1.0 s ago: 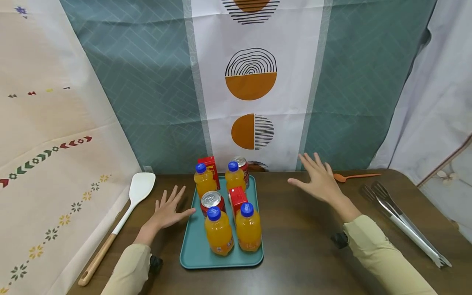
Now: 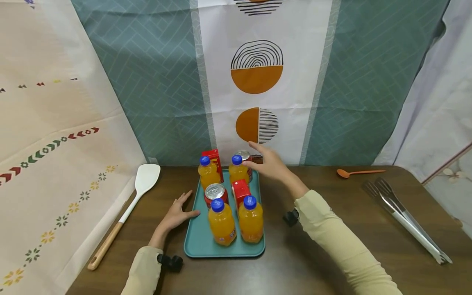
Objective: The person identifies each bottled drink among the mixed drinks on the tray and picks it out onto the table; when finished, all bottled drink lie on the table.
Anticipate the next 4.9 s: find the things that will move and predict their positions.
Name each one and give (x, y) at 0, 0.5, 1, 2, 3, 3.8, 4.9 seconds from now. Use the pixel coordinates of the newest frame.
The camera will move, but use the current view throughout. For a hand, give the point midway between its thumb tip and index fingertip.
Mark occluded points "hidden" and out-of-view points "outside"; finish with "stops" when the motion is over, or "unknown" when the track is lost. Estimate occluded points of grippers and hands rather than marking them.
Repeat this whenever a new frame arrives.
orange soda bottle with blue cap: (238, 171) (238, 171) (238, 172) (241, 170) (285, 160) (317, 162) (328, 169)
right hand: (244, 152) (231, 162) (231, 163) (235, 158) (283, 136) (319, 140) (329, 148)

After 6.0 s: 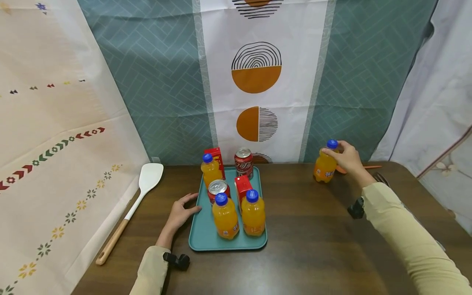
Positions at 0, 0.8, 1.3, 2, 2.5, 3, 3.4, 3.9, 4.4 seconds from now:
right hand: (327, 147) (312, 133) (299, 138) (266, 163) (251, 190) (246, 199) stops

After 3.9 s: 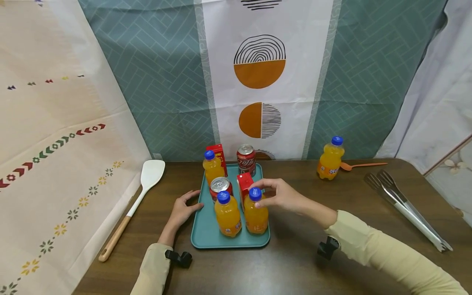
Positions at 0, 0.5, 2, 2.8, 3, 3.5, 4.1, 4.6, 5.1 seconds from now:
orange soda bottle with blue cap: (256, 213) (256, 212) (276, 186) (298, 160) stops
right hand: (249, 196) (249, 196) (275, 164) (298, 137) (299, 136) (304, 136) (304, 140) stops

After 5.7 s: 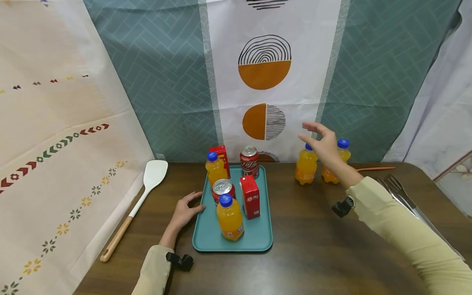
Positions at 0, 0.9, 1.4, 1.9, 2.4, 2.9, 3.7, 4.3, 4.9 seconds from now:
orange soda bottle with blue cap: (216, 170) (216, 170) (216, 170) (216, 172) (217, 172) (217, 171) (223, 140) (263, 117) (313, 147)
right hand: (300, 128) (245, 132) (219, 150) (208, 160) (209, 160) (209, 159) (219, 118) (263, 88) (316, 120)

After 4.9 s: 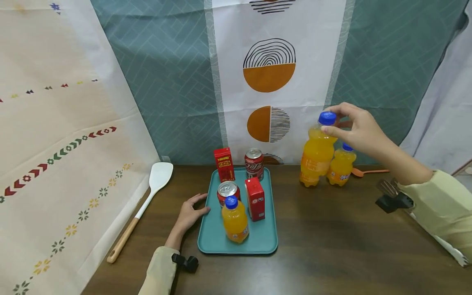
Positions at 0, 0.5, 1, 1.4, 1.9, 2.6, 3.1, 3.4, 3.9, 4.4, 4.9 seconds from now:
orange soda bottle with blue cap: (319, 149) (337, 171) (354, 182) (355, 186) (354, 186) (347, 185) stops
right hand: (321, 122) (341, 150) (357, 164) (359, 169) (358, 169) (359, 163) (338, 150) (312, 156) (273, 174) (241, 191) (228, 202)

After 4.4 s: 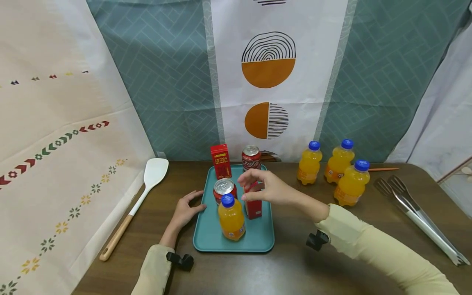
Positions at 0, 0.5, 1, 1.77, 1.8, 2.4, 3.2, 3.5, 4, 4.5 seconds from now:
orange soda bottle with blue cap: (232, 218) (232, 218) (231, 219) (236, 220) (236, 220) (234, 204) (295, 145) (315, 150) (325, 170) (319, 185)
right hand: (237, 190) (224, 200) (221, 203) (225, 202) (226, 202) (228, 182) (305, 110) (323, 117) (326, 145) (319, 163)

